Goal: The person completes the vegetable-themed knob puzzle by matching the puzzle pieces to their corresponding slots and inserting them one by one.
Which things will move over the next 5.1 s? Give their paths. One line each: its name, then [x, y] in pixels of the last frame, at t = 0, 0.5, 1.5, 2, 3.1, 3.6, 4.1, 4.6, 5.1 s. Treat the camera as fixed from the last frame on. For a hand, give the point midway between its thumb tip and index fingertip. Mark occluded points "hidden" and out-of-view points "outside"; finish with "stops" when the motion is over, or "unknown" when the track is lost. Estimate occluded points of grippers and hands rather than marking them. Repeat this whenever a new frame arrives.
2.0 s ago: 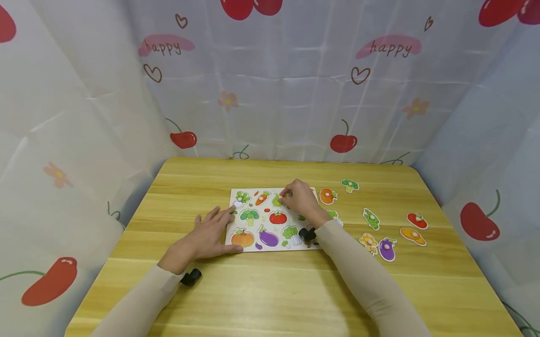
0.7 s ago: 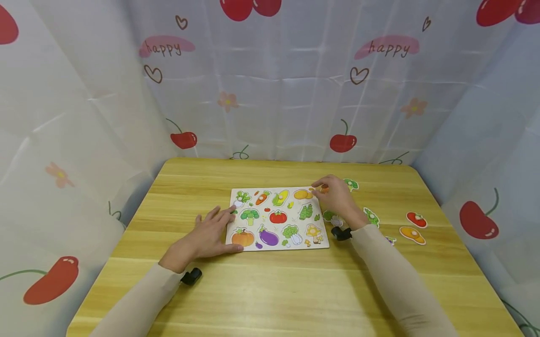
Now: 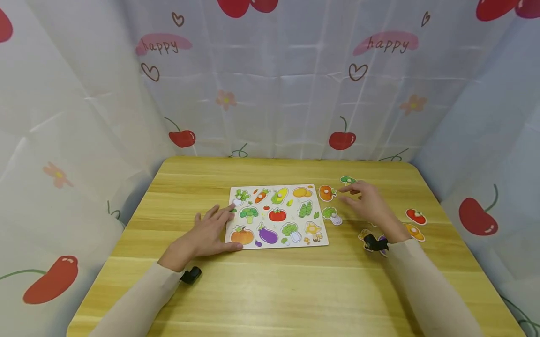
orange potato puzzle piece: [414, 232] [413, 231] [410, 230] [407, 229] [359, 205] [338, 196] [320, 192] [303, 191] [300, 193]
right hand: [342, 195] [371, 206] [413, 230] [409, 229] [360, 205] [343, 198] [324, 192] [308, 190] [303, 191]

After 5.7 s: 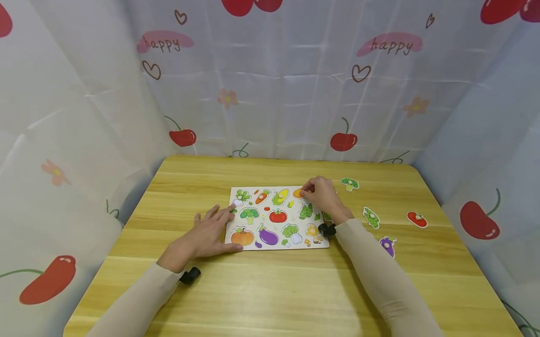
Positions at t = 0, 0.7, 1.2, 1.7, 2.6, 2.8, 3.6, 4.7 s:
right hand: [304, 192] [303, 193] [303, 193] [308, 191] [344, 180] [350, 181] [351, 183] [354, 185]

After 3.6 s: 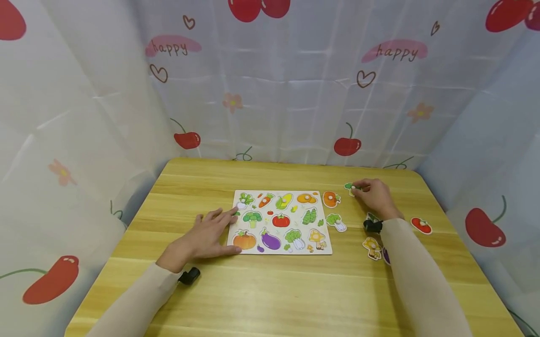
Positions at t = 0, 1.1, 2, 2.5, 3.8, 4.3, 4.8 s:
green broccoli puzzle piece: [352, 189] [354, 190] [316, 198] [285, 204] [251, 219] stops
right hand: [354, 188] [357, 190] [320, 199] [290, 205] [254, 218] stops

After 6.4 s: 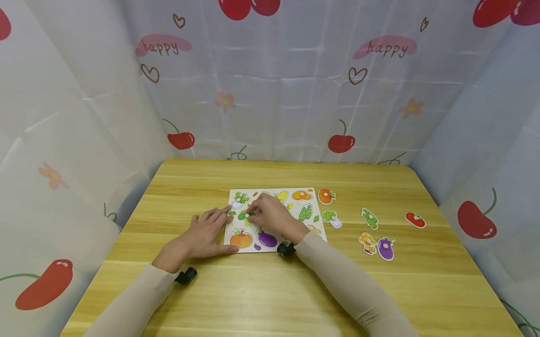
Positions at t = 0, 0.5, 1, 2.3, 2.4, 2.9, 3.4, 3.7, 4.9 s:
red tomato puzzle piece: [415, 219] [415, 219] [415, 219] [415, 219] [415, 219] [415, 219] [414, 220] [414, 220] [381, 207]
right hand: [250, 217] [259, 212] [273, 206] [366, 201] [374, 202] [409, 209] [418, 216] [420, 218] [383, 206]

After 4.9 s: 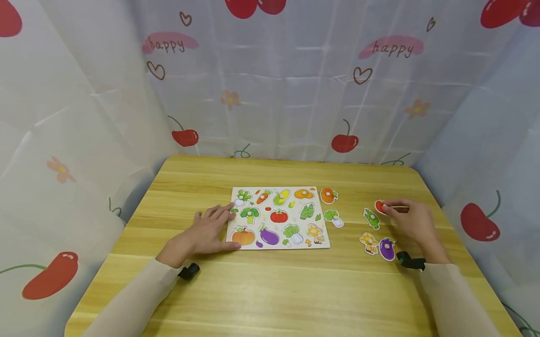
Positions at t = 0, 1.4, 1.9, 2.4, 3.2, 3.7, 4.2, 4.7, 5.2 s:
red tomato puzzle piece: [383, 207] [316, 209] [295, 212] [282, 215] [278, 216] stops
right hand: [386, 206] [319, 208] [297, 213] [284, 214] [278, 216] stops

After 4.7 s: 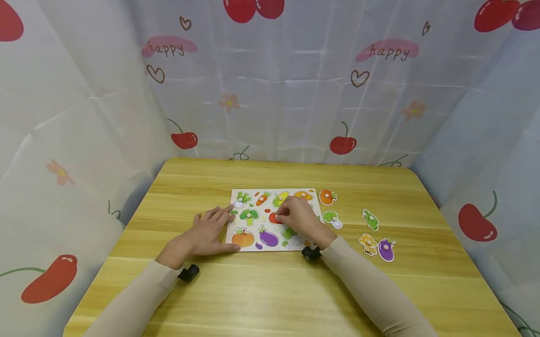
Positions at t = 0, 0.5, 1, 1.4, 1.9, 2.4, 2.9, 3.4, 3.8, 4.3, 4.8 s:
green pea pod puzzle piece: [370, 220] [370, 220] [370, 220] [370, 220] [370, 220] [370, 220] [370, 220] [370, 220] [370, 221] [368, 221] [359, 218]
right hand: [277, 218] [278, 218] [278, 220] [280, 220] [298, 203] [325, 199] [359, 203] [372, 216] [372, 220] [371, 221] [363, 218]

